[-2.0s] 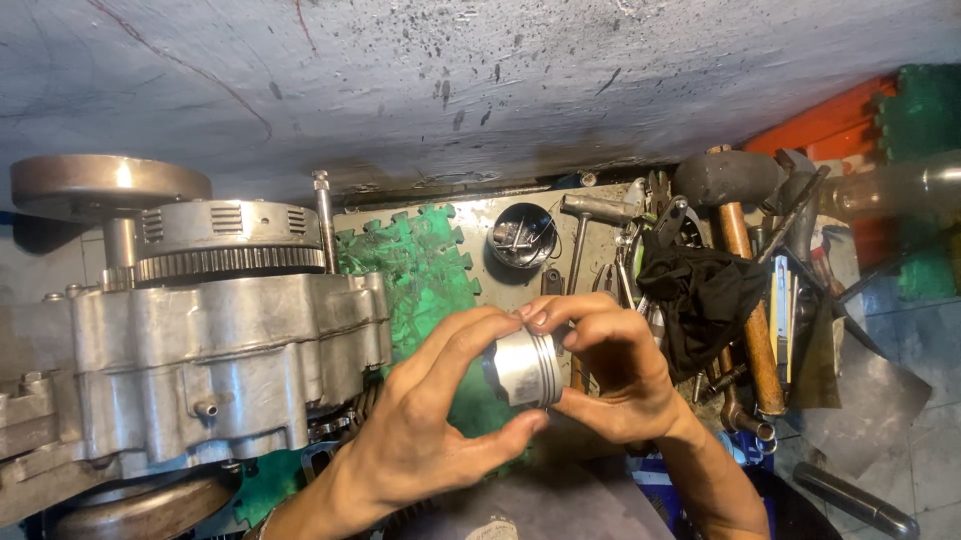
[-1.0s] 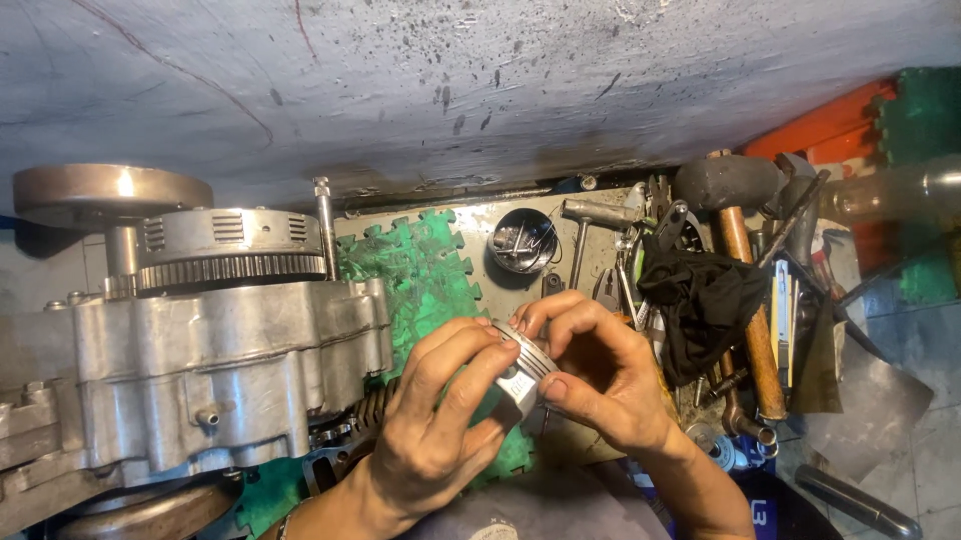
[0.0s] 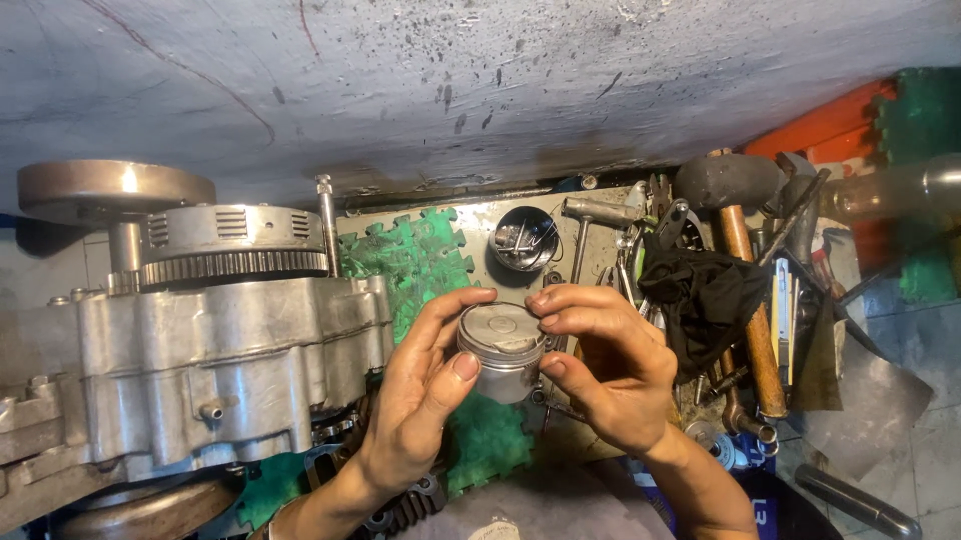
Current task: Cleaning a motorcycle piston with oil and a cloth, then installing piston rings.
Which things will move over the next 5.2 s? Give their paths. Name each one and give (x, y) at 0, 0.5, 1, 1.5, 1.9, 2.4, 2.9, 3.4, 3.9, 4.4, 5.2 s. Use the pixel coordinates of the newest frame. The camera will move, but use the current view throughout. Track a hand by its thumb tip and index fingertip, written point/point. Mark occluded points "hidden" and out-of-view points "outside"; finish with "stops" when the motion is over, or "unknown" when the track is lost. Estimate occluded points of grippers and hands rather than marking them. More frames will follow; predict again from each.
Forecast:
silver motorcycle piston: (502, 349) (499, 347) (513, 361) (524, 387) (525, 359) (527, 359) (511, 382) (486, 384) (478, 368) (485, 364) (486, 365)
thin metal piston ring: (502, 334) (499, 332) (514, 359) (526, 380) (531, 354) (532, 356) (529, 379) (532, 382) (546, 245) stops
left hand: (471, 363)/(487, 296) (494, 375)/(472, 304) (503, 421)/(476, 320) (514, 449)/(467, 335) (517, 399)/(498, 342) (526, 401)/(504, 345) (526, 439)/(493, 343) (463, 380)/(450, 324) (448, 357)/(460, 322) (458, 355)/(469, 321) (458, 356)/(469, 321)
right hand: (544, 360)/(550, 324) (551, 356)/(557, 334) (565, 359)/(567, 327) (579, 405)/(563, 347) (560, 347)/(556, 315) (554, 334)/(547, 305) (533, 357)/(530, 332) (568, 406)/(563, 401) (570, 236)/(575, 217) (571, 258)/(577, 228) (572, 283)/(576, 267)

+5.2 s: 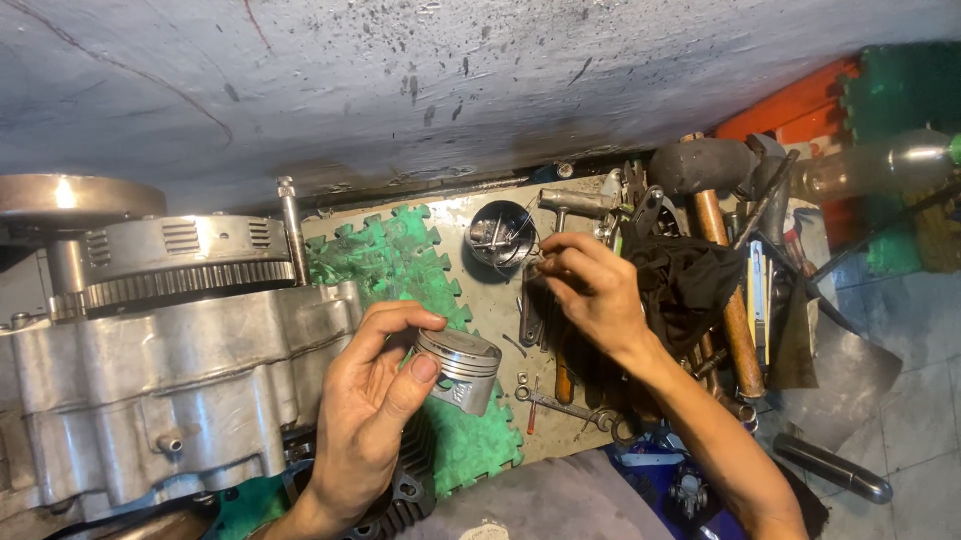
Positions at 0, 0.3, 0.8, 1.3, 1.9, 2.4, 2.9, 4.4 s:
silver motorcycle piston: (458, 370) (461, 371) (462, 373) (469, 369) (495, 354) (466, 458) (454, 365) outside
left hand: (428, 365)/(439, 327) (431, 370)/(441, 331) (436, 372)/(443, 331) (443, 366)/(449, 328) (488, 407)/(461, 360) (495, 481)/(441, 423) (494, 399)/(457, 340) outside/(490, 504)
right hand: (545, 277)/(548, 261) (539, 263)/(542, 252) (536, 262)/(551, 224) (547, 246)/(551, 221) (513, 400)/(532, 303) (686, 336)/(665, 311) (902, 207)/outside outside

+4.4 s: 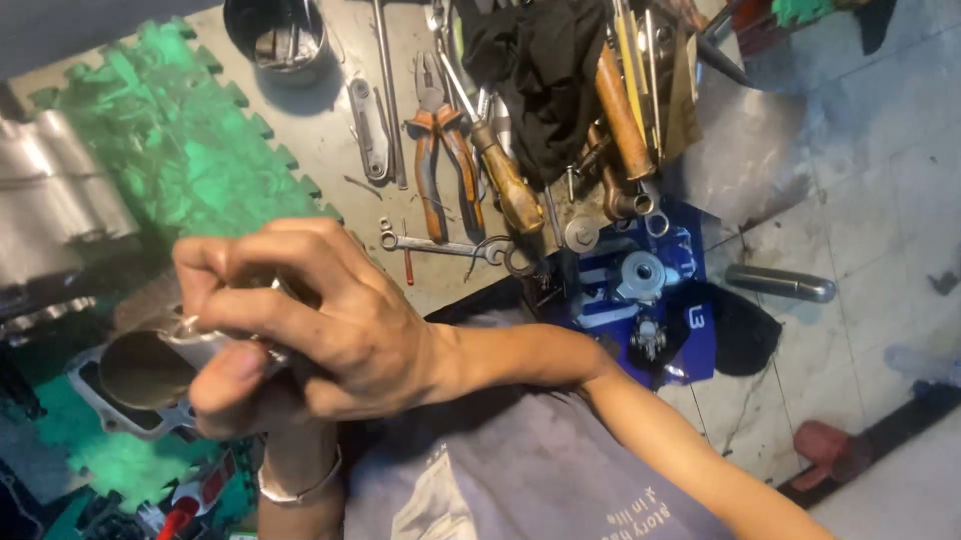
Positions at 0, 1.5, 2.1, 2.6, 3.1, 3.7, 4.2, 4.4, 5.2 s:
silver motorcycle piston: (225, 342) (319, 288) (269, 266) (130, 152) (90, 71) (147, 107) (164, 137) (179, 136) (196, 139)
left hand: (276, 355)/(262, 299) (367, 303)/(321, 227) (305, 299)/(268, 226) (105, 157)/(160, 156) (12, 30)/(64, 12) (104, 39)/(145, 40) (222, 163)/(165, 78) (227, 158)/(205, 75) (140, 67)/(217, 103)
right hand: (229, 401)/(211, 315) (708, 223)/(710, 227) (680, 258)/(691, 257) unknown

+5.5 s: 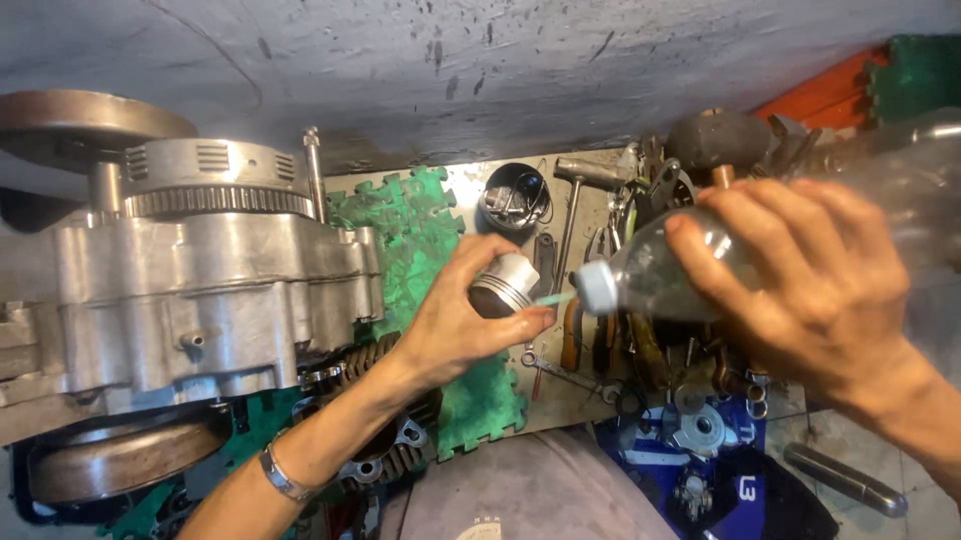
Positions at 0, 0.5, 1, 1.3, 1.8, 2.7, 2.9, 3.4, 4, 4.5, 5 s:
silver motorcycle piston: (503, 287) (503, 292) (513, 275) (518, 290) (502, 280) (489, 260) (512, 271) (507, 277) (501, 291) (494, 286) (511, 275)
plastic oil bottle with pale blue cap: (751, 247) (758, 236) (766, 218) (764, 214) (760, 226) (776, 214) (780, 204) (761, 231) (760, 252) stops
left hand: (544, 311)/(527, 270) (529, 296)/(508, 279) (495, 241)/(525, 239) (530, 264)/(522, 273) (483, 224)/(516, 237) (441, 219)/(514, 267) (488, 239)/(491, 232) (470, 236)/(499, 244) (466, 239)/(498, 261) (536, 291)/(508, 248) (527, 273)/(517, 253)
right hand: (716, 228)/(681, 200) (714, 224)/(691, 201) (712, 221)/(687, 192) (717, 214)/(689, 191) (708, 208)/(694, 181) (692, 227)/(722, 157) (709, 212)/(726, 148) (699, 225)/(692, 194) (706, 243)/(682, 222) (712, 245)/(694, 214) (698, 241)/(682, 213)

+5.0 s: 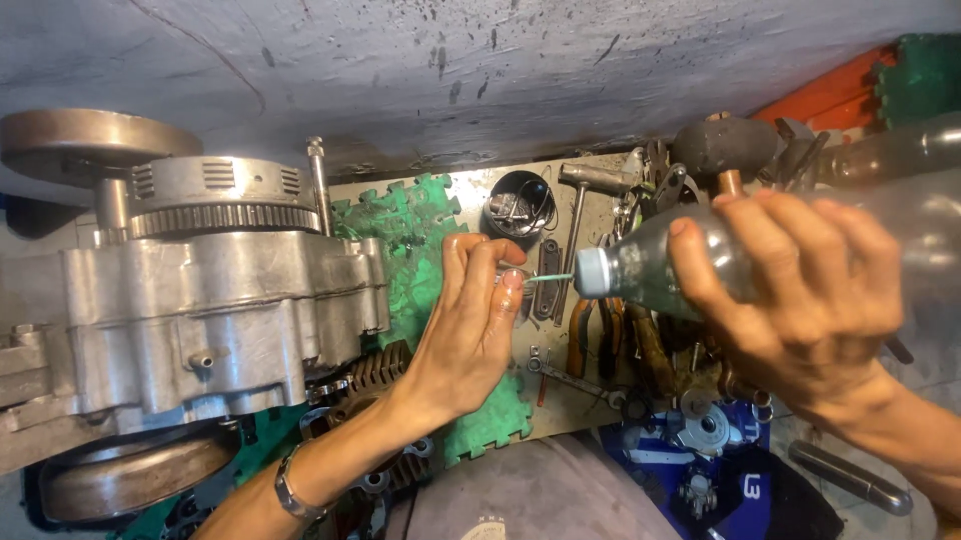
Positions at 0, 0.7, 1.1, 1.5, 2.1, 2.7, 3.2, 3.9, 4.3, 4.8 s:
silver motorcycle piston: (508, 285) (484, 346) (495, 372) (521, 374) (558, 315) (572, 316) (568, 310) (574, 325) (568, 338) (573, 335)
plastic oil bottle with pale blue cap: (758, 258) (664, 216) (421, 221) (405, 233) (422, 238) stops
black cloth: hidden hidden (712, 260) (712, 260) (708, 280) (801, 341) (705, 311) (714, 312) (628, 341) (624, 327)
left hand: (523, 283)/(514, 263) (504, 382)/(474, 298) (514, 416)/(507, 327) (543, 429)/(533, 321) (556, 343)/(524, 281) (551, 312)/(550, 286) (522, 306)/(548, 272) (564, 346)/(534, 281) (556, 336)/(544, 325) (574, 391)/(579, 309)
right hand: (695, 249)/(678, 223) (619, 306)/(641, 127) (422, 294)/(399, 159) (419, 299)/(400, 157) (674, 281)/(665, 244) outside/(929, 326) (839, 236)/(812, 241) (618, 313)/(643, 267) (551, 338)/(590, 272) (569, 311)/(569, 286)

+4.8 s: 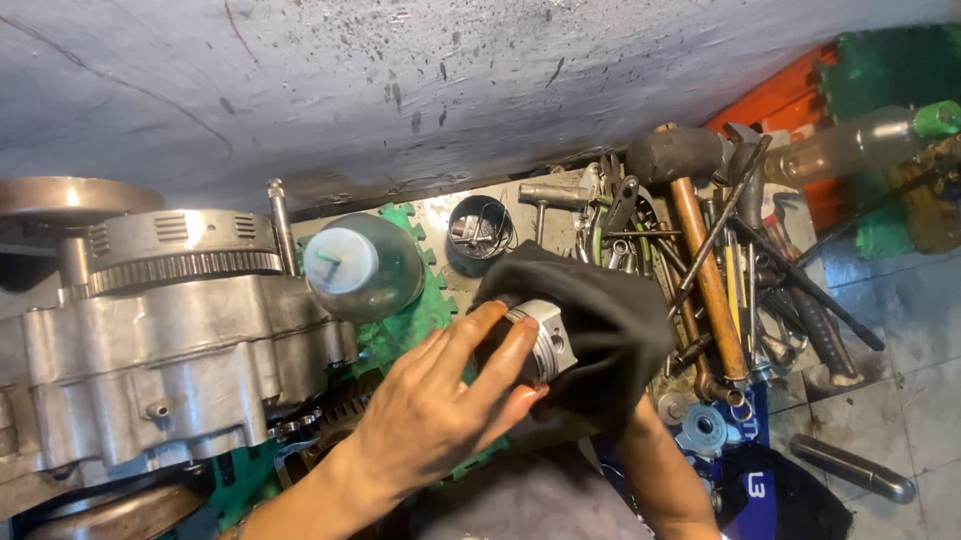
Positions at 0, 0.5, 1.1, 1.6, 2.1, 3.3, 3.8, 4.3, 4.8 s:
silver motorcycle piston: (538, 342) (508, 348) (507, 325) (511, 349) (522, 340) (540, 354) (528, 361) (542, 364) (522, 360)
black cloth: (593, 330) (537, 344) (543, 330) (539, 315) (612, 327) (574, 346) (623, 322) (566, 334) (611, 313)
left hand: (534, 396)/(524, 317) (481, 322)/(477, 335) (518, 327)/(482, 308) (535, 387)/(481, 298) (510, 353)/(491, 311) (531, 402)/(530, 350) (537, 413)/(503, 341) (524, 413)/(525, 336) (527, 407)/(486, 326)
right hand: (537, 319)/(538, 295) (500, 380)/(509, 326) (504, 340)/(496, 291) (533, 333)/(519, 290) (553, 300)/(505, 283) (536, 359)/(533, 307) (606, 325)/(586, 290) (554, 374)/(550, 331) (584, 315)/(571, 282)

